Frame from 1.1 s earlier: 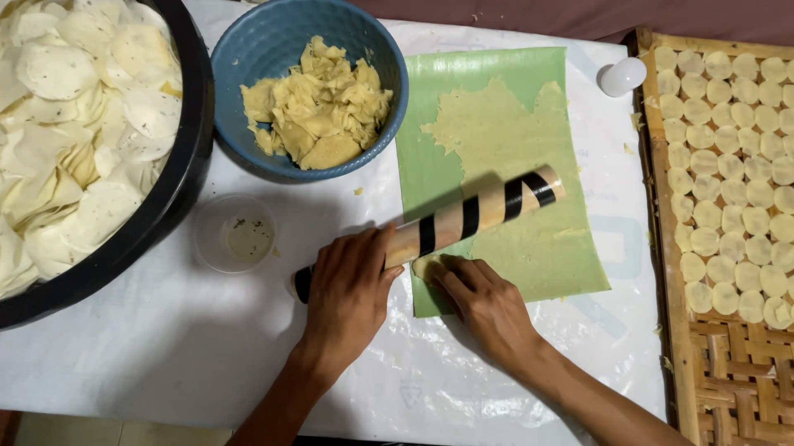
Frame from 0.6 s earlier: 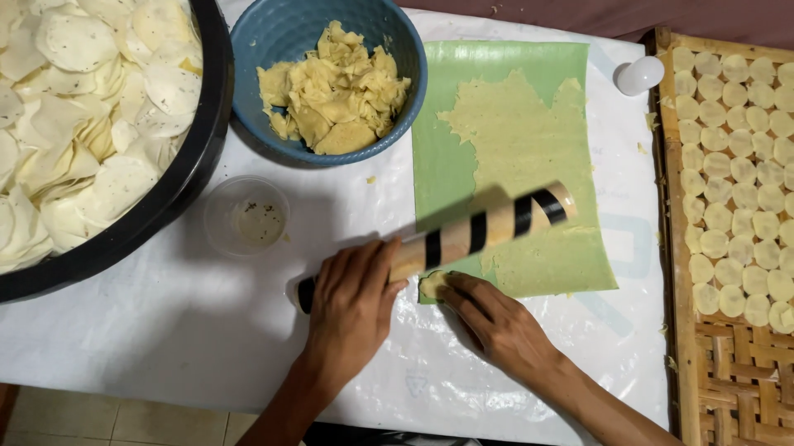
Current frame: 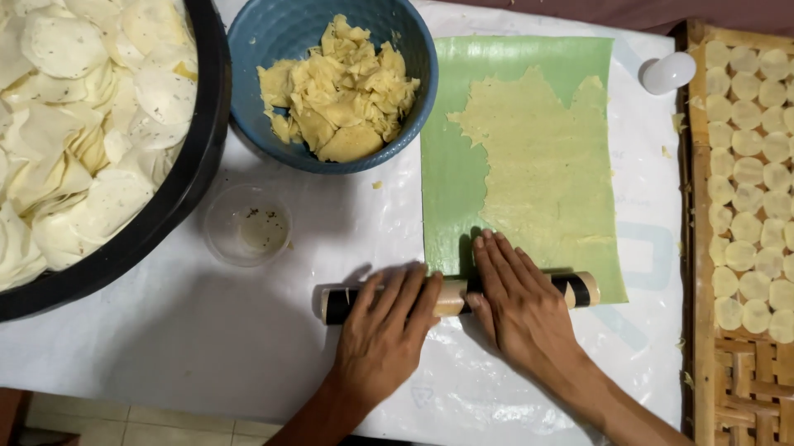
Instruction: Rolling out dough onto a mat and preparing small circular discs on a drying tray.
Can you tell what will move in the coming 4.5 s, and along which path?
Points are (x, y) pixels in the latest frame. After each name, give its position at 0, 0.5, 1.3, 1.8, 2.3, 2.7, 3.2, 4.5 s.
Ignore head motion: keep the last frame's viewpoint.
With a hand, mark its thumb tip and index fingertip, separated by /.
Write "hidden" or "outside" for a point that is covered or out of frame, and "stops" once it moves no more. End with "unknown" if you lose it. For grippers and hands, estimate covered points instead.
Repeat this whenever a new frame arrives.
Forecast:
wooden rolling pin with black stripes: (459, 297) (459, 295) (451, 302) (452, 275) (464, 319) (463, 298) (455, 279) (462, 300)
left hand: (435, 309)/(432, 268) (444, 315)/(427, 259) (425, 320)/(416, 281) (433, 281)/(411, 230) (425, 333)/(424, 295) (442, 304)/(412, 253) (432, 266)/(404, 217) (408, 316)/(420, 281)
right hand: (464, 291)/(481, 236) (461, 289)/(481, 231) (457, 296)/(472, 248) (459, 254)/(467, 202) (471, 321)/(489, 272) (476, 275)/(486, 224) (458, 243)/(471, 193) (474, 293)/(478, 276)

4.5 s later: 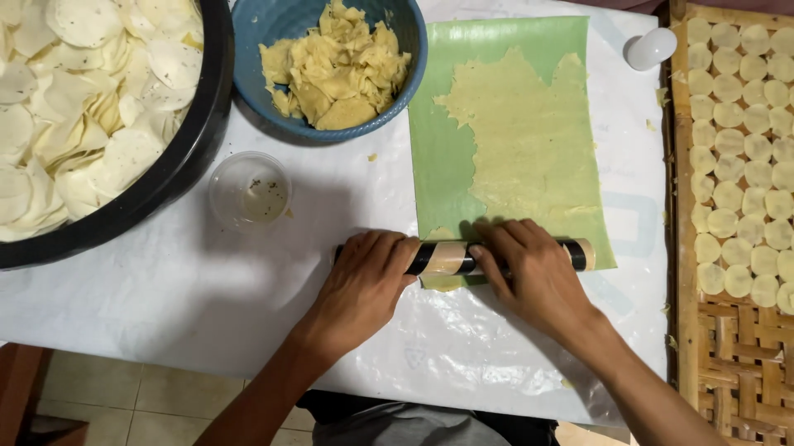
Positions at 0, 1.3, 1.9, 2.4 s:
wooden rolling pin with black stripes: (463, 258) (467, 328) (446, 362) (438, 359)
small piece of yellow dough: (440, 278) (440, 278) (440, 278) (451, 261)
left hand: (412, 273)/(422, 238) (422, 354)/(411, 311) (400, 368)/(398, 330) (403, 367)/(400, 329)
right hand: (473, 251)/(478, 237) (485, 356)/(487, 318) (479, 316)/(467, 296) (449, 328)/(449, 313)

